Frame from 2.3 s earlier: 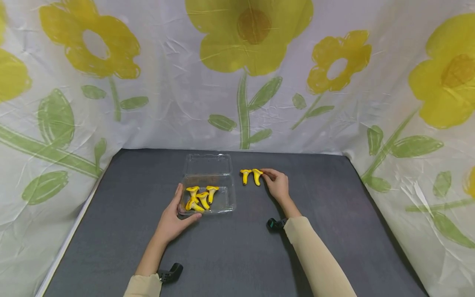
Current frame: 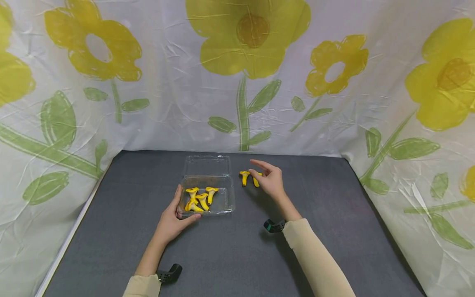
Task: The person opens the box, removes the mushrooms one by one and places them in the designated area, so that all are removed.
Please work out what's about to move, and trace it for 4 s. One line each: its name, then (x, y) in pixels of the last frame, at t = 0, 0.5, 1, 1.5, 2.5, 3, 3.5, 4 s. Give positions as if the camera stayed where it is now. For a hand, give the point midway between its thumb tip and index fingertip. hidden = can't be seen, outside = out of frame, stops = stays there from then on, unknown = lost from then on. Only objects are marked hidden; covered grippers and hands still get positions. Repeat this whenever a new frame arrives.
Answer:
right hand: (246, 166) (238, 166) (229, 170) (223, 172) (212, 180) (212, 184) (211, 187) (210, 188)

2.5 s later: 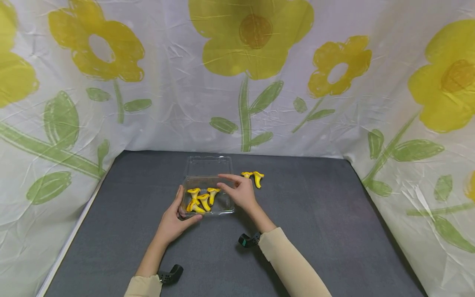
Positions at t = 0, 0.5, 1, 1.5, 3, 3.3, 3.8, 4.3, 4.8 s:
yellow chanterelle mushroom: (213, 195) (213, 195) (213, 195) (213, 195) (212, 194) (213, 192) (212, 190) (213, 187) (218, 185)

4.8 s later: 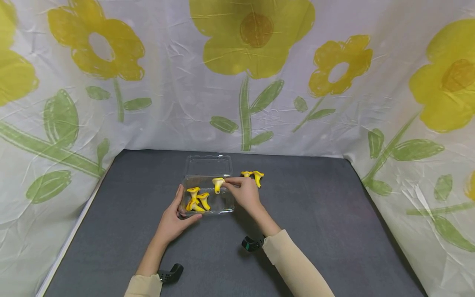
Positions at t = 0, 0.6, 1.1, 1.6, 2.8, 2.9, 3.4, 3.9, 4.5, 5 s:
yellow chanterelle mushroom: (218, 184) (229, 180) (245, 178) (264, 178) (269, 181) stops
right hand: (218, 181) (230, 179) (245, 176) (264, 176) (269, 177) (269, 177) (269, 177) (271, 177) (276, 174) (252, 175)

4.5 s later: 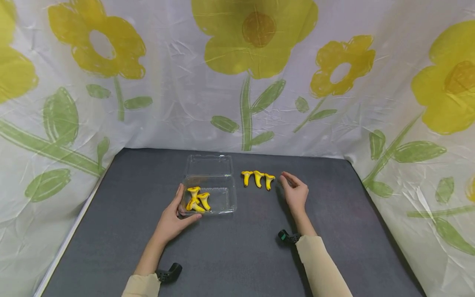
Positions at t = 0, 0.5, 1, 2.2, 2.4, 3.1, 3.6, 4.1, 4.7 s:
yellow chanterelle mushroom: (204, 200) (204, 200) (204, 200) (204, 200) (204, 202) (203, 200) (203, 197) (203, 189) (209, 187)
right hand: (277, 174) (252, 176) (228, 173) (200, 190) (200, 193) (200, 194) (201, 192) (203, 185) (209, 182)

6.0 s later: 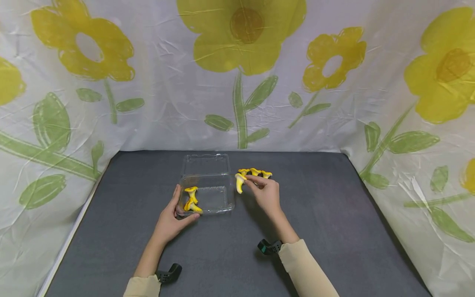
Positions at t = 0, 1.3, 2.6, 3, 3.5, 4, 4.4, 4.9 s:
yellow chanterelle mushroom: (240, 181) (243, 191) (244, 191) (243, 191) (239, 192) stops
right hand: (240, 179) (242, 187) (244, 188) (244, 188) (245, 188) (245, 185) (240, 180) (225, 176)

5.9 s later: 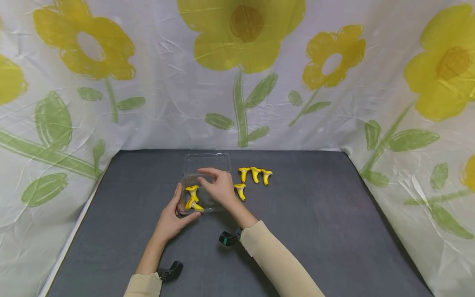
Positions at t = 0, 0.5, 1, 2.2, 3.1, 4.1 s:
yellow chanterelle mushroom: (193, 191) (193, 191) (193, 191) (194, 190) (192, 185) (210, 186)
right hand: (194, 174) (191, 177) (189, 183) (192, 186) (190, 181) (208, 182)

